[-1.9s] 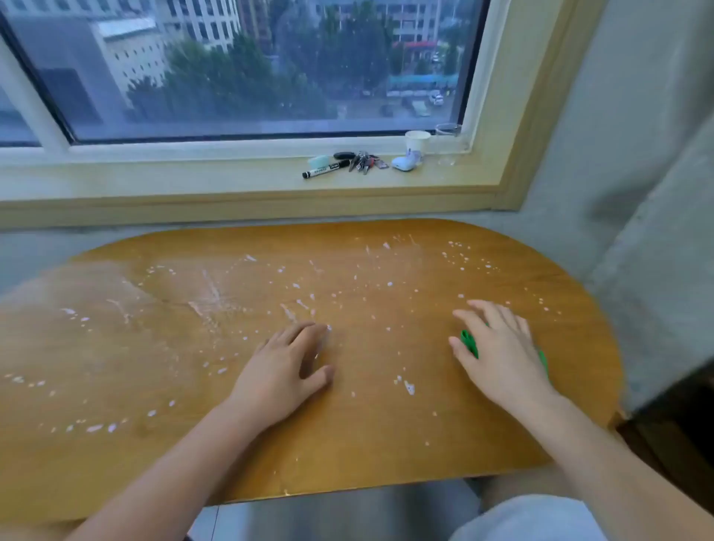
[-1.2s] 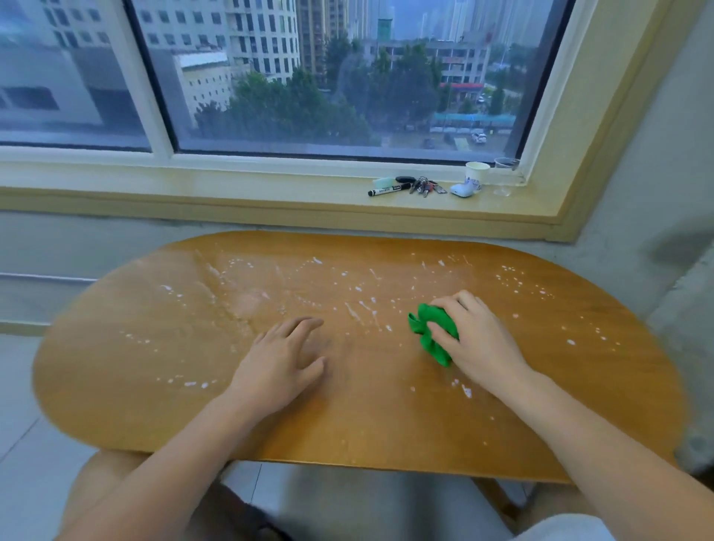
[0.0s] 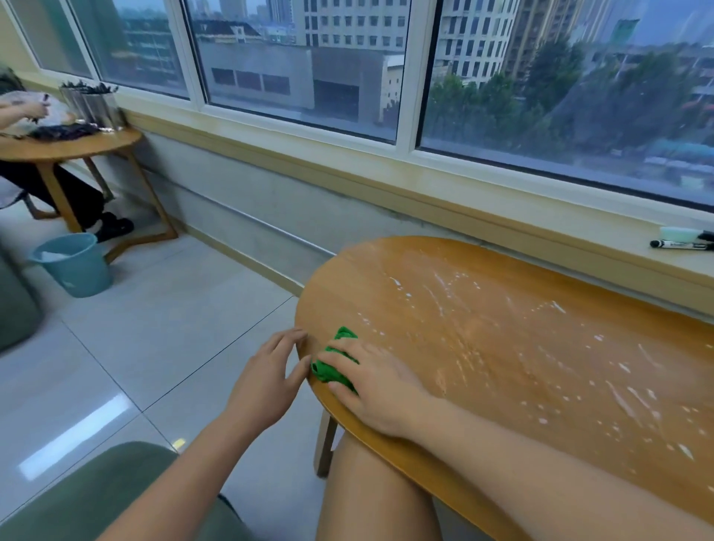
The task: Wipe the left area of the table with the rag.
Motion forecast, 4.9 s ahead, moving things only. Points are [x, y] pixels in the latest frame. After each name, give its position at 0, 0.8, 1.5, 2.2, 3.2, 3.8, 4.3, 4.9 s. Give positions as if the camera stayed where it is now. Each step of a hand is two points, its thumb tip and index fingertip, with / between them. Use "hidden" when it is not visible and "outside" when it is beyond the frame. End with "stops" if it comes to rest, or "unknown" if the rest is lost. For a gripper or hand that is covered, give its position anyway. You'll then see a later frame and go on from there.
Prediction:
green rag: [335, 359] [393, 253] [339, 270] [419, 245] [355, 345] [486, 271] [379, 284] [476, 251]
left hand: [310, 356]/[308, 334] [328, 309]/[320, 287] [333, 308]/[324, 287] [329, 304]/[308, 281] [327, 296]/[318, 281] [348, 309]/[338, 292] stops
right hand: [332, 378]/[320, 349] [391, 251]/[390, 240] [338, 271]/[325, 267] [414, 246]/[417, 233] [362, 361]/[339, 342] [483, 271]/[480, 258] [376, 296]/[363, 283] [470, 254]/[465, 244]

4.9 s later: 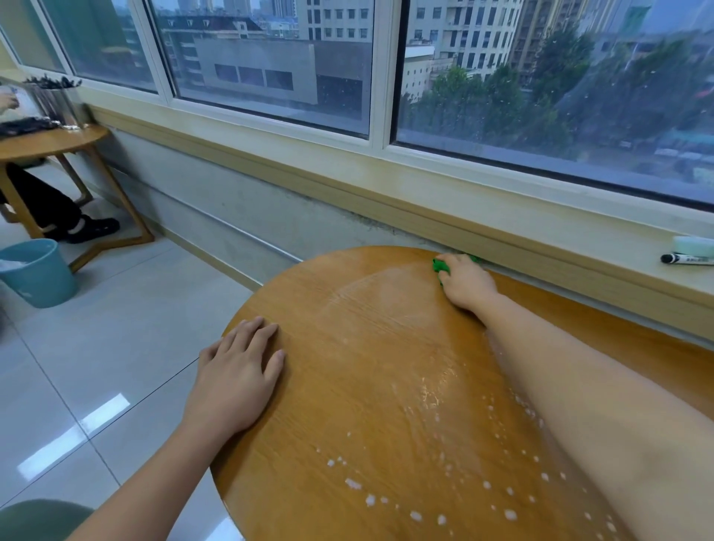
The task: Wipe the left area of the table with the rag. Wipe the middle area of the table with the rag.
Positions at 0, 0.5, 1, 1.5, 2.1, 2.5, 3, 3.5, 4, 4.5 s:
green rag: [450, 264] [359, 344] [352, 434] [331, 422] [428, 269] [403, 313] [306, 530] [515, 334] [375, 486] [445, 533]
left hand: [280, 347]/[274, 322] [280, 347]/[274, 322] [279, 352]/[275, 330] [282, 350]/[277, 332] [280, 349]/[278, 328] [282, 351]/[281, 330] [318, 375]/[317, 348] [325, 376]/[321, 348] [325, 378]/[321, 351] [326, 381]/[326, 356]
right hand: [442, 269]/[438, 256] [351, 366]/[335, 339] [354, 415]/[329, 376] [326, 454]/[301, 421] [434, 269]/[423, 261] [412, 322]/[397, 304] [334, 540]/[298, 517] [526, 345]/[510, 324] [397, 515]/[359, 470] outside/[428, 513]

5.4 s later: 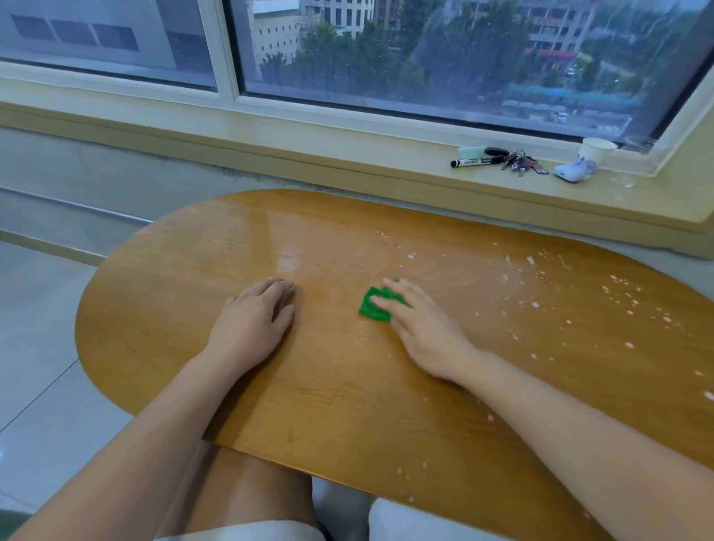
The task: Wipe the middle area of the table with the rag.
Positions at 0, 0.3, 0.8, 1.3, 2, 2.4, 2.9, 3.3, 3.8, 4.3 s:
green rag: [382, 303] [318, 419] [489, 299] [434, 302] [372, 392] [370, 364] [439, 243] [453, 234] [310, 254] [495, 261]
left hand: [291, 306]/[290, 284] [314, 308]/[315, 286] [323, 308]/[324, 289] [322, 308]/[322, 289] [322, 309]/[321, 290] [319, 309]/[321, 288] [315, 303]/[317, 283] [310, 293]/[310, 272] [306, 294]/[304, 276] [326, 303]/[328, 283]
right hand: [395, 317]/[373, 296] [344, 434]/[304, 413] [501, 314]/[482, 290] [436, 319]/[423, 289] [389, 381]/[360, 346] [360, 394]/[336, 367] [431, 250]/[428, 240] [445, 232]/[447, 222] [315, 261]/[303, 252] [490, 266]/[485, 255]

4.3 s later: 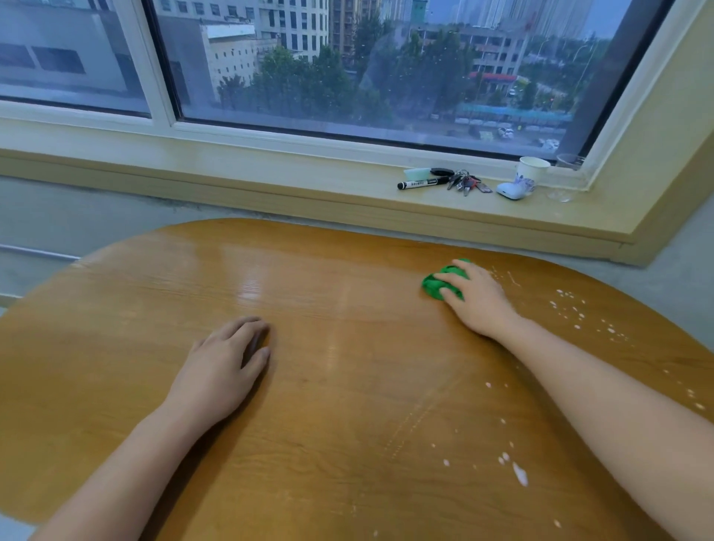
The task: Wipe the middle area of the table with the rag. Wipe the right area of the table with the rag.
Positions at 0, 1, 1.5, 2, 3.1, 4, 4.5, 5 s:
green rag: [446, 283] [271, 493] [439, 412] [383, 437] outside [568, 475] [687, 411] [485, 425]
left hand: [266, 347]/[269, 322] [272, 375]/[274, 350] [297, 380]/[299, 353] [305, 382]/[306, 358] [455, 395]/[452, 363] [439, 392]/[436, 364] stops
right hand: [441, 289]/[436, 277] [280, 533]/[255, 498] [447, 437]/[417, 409] [384, 462]/[365, 420] outside [580, 504]/[550, 452] [688, 425]/[670, 396] [499, 445]/[470, 414]

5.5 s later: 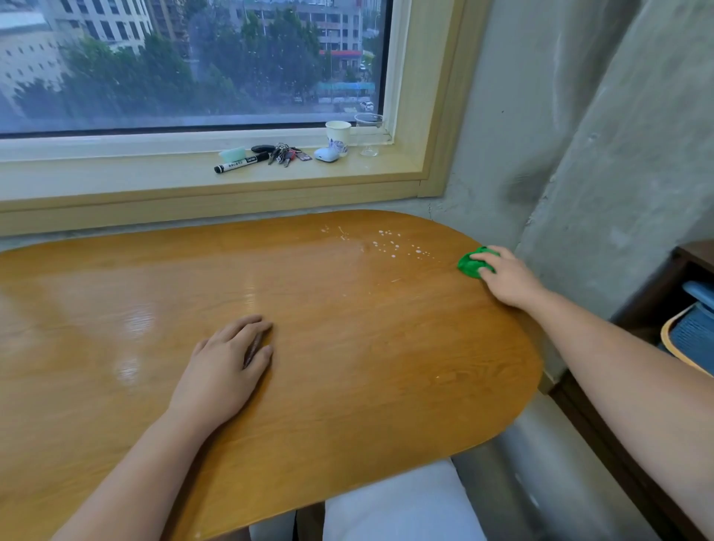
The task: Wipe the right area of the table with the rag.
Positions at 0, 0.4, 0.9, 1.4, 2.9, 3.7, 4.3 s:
green rag: [477, 263] [386, 263] [341, 285] [463, 239] [411, 219] [240, 235] [347, 218]
right hand: [482, 270]/[471, 261] [388, 275]/[378, 261] [349, 294]/[332, 282] [463, 247]/[460, 235] [412, 227]/[411, 217] [246, 236]/[239, 229] [351, 219]/[348, 213]

